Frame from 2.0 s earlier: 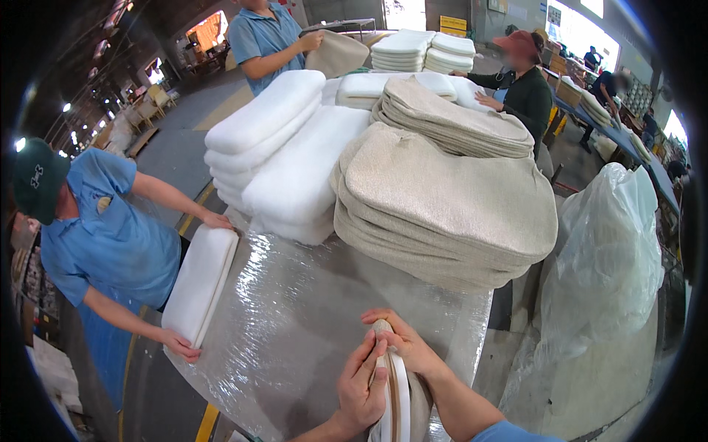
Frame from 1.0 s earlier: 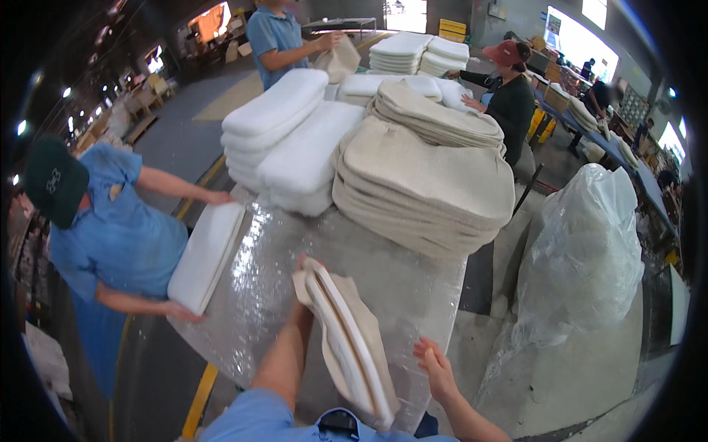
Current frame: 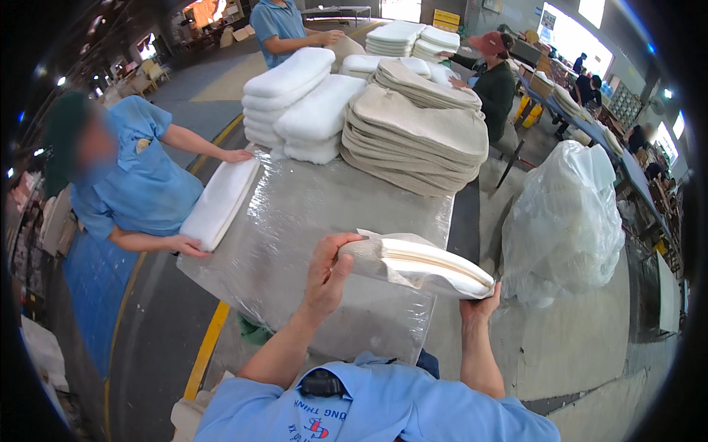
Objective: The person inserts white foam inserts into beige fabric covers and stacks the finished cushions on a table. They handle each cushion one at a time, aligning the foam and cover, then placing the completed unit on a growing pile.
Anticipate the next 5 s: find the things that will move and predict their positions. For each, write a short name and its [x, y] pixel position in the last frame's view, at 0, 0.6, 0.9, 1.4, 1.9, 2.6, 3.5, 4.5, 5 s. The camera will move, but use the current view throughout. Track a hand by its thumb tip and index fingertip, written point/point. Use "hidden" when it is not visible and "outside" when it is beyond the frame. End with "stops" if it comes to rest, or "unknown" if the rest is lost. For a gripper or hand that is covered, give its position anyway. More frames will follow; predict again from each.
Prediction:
beige cushion with white foam insert: [418, 265] [404, 296] [395, 290] [392, 285] [396, 288] [414, 273] [420, 263] [426, 271] [402, 285]
left hand: [347, 253]/[356, 239] [355, 360]/[354, 331] [362, 342]/[362, 313] [376, 276]/[377, 269] [420, 217]/[426, 206] [423, 222]/[422, 222] [431, 224]/[437, 223] [435, 228]/[443, 226] [412, 218]/[419, 216]
right hand: [500, 282]/[481, 267] [486, 223]/[464, 229] [453, 203]/[429, 214] [421, 233]/[437, 219] [430, 221]/[432, 230] [419, 232]/[429, 236] [446, 213]/[441, 222] [434, 215]/[438, 224] [415, 204]/[415, 214]

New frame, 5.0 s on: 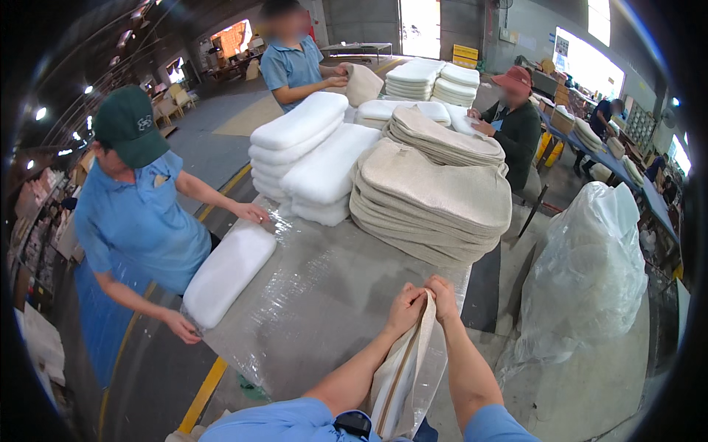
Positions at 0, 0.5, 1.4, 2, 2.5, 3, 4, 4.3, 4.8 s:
beige cushion with white foam insert: [405, 365] [406, 379] [410, 365] [418, 357] [411, 355] [410, 350] [413, 350] [414, 354] [401, 349]
left hand: [422, 295]/[430, 293] [426, 303]/[434, 290] [430, 296]/[439, 291] [436, 300]/[442, 298] [429, 301]/[435, 297] [421, 305]/[425, 299] [426, 307]/[432, 305] [424, 313]/[432, 309] [407, 309]/[416, 306]
right hand: [426, 278]/[426, 289] [425, 325]/[441, 295] [430, 303]/[433, 308] [430, 307]/[439, 312] [420, 316]/[431, 319] [427, 284]/[420, 296] [429, 286]/[419, 291] [426, 293]/[424, 298] [410, 285]/[413, 297]

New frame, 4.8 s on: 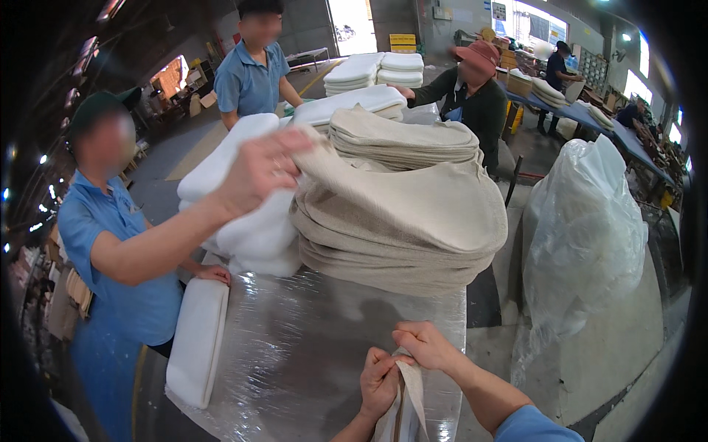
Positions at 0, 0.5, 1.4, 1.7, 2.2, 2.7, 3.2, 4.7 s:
beige cushion with white foam insert: [403, 411] [397, 404] [398, 408] [398, 417] [391, 413] [391, 418] [385, 412] [381, 419]
left hand: [398, 363]/[409, 360] [349, 372]/[356, 356] outside/[318, 429] outside/[311, 429] [317, 437]/[316, 424] [286, 414]/[299, 408] [274, 409]/[293, 406] [329, 325]/[343, 313]
right hand: [396, 335]/[403, 345] [393, 325]/[397, 329] [505, 315]/[492, 326] [492, 350]/[484, 358] [480, 360]/[466, 362] [486, 365]/[471, 370] [477, 368]/[464, 369] [383, 308]/[365, 291]

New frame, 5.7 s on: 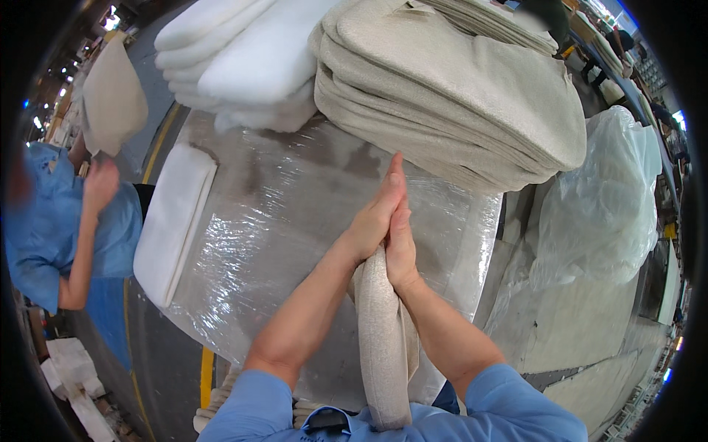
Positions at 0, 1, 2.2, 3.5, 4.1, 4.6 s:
beige cushion with white foam insert: [383, 337] [381, 316] [379, 331] [377, 298] [380, 309] [372, 321]
left hand: [391, 174]/[395, 166] [358, 176]/[370, 156] [363, 180]/[386, 192] [329, 181]/[331, 165] [345, 185]/[344, 171] [350, 251]/[362, 228]
right hand: [409, 209]/[394, 166] [366, 176]/[352, 150] [383, 168]/[336, 193] [327, 210]/[328, 172] [380, 208]/[358, 173] [382, 258]/[362, 210]

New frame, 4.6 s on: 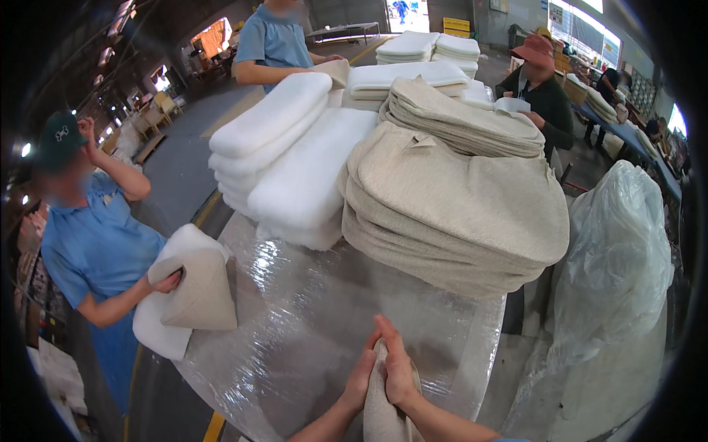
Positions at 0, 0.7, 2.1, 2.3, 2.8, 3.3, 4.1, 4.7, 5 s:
beige cushion with white foam insert: [383, 407] [391, 401] [386, 406] [383, 403] [393, 413] [384, 417] [394, 428] [393, 433] [387, 415]
left hand: [369, 350]/[380, 333] [409, 310]/[409, 295] [361, 393]/[371, 362] [365, 384]/[372, 362] [365, 417]/[373, 389] outside/[388, 433] outside/[391, 426] [392, 382]/[397, 362] [374, 355]/[387, 347]
right hand: [392, 354]/[379, 318] [403, 364]/[398, 340] [397, 391]/[401, 350] [400, 392]/[402, 350] [417, 387]/[410, 363] outside/[400, 418] [418, 435]/[404, 408] [426, 366]/[407, 350] [418, 344]/[389, 338]

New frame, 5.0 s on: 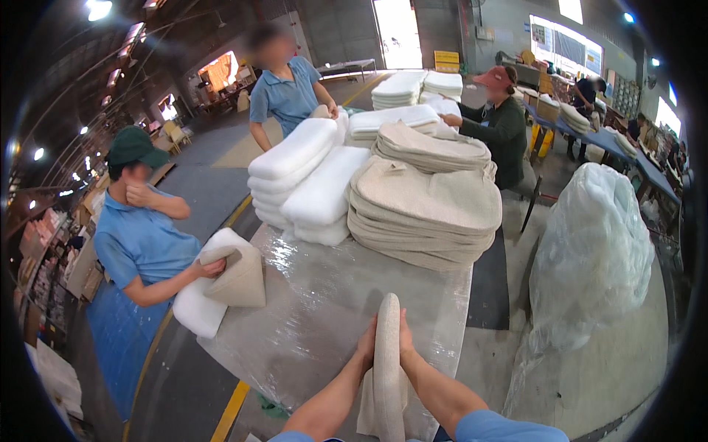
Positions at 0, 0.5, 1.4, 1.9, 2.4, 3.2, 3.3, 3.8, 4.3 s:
beige cushion with white foam insert: [386, 370] [380, 344] [386, 327] [359, 345] [351, 350] [347, 367] [350, 372] [382, 403] [370, 382]
left hand: [374, 314]/[384, 315] [343, 301]/[357, 266] [381, 317]/[368, 283] [348, 390]/[334, 355] [313, 395]/[297, 382] [280, 420]/[276, 407] [279, 421]/[275, 409] [298, 433]/[305, 432] [271, 390]/[288, 385]
right hand: [406, 306]/[385, 307] [410, 315]/[410, 257] [414, 265]/[410, 277] [385, 290]/[384, 301] [309, 370]/[318, 371] [409, 316]/[399, 316] [410, 324]/[405, 324] [460, 371]/[451, 374] [467, 325]/[445, 331]

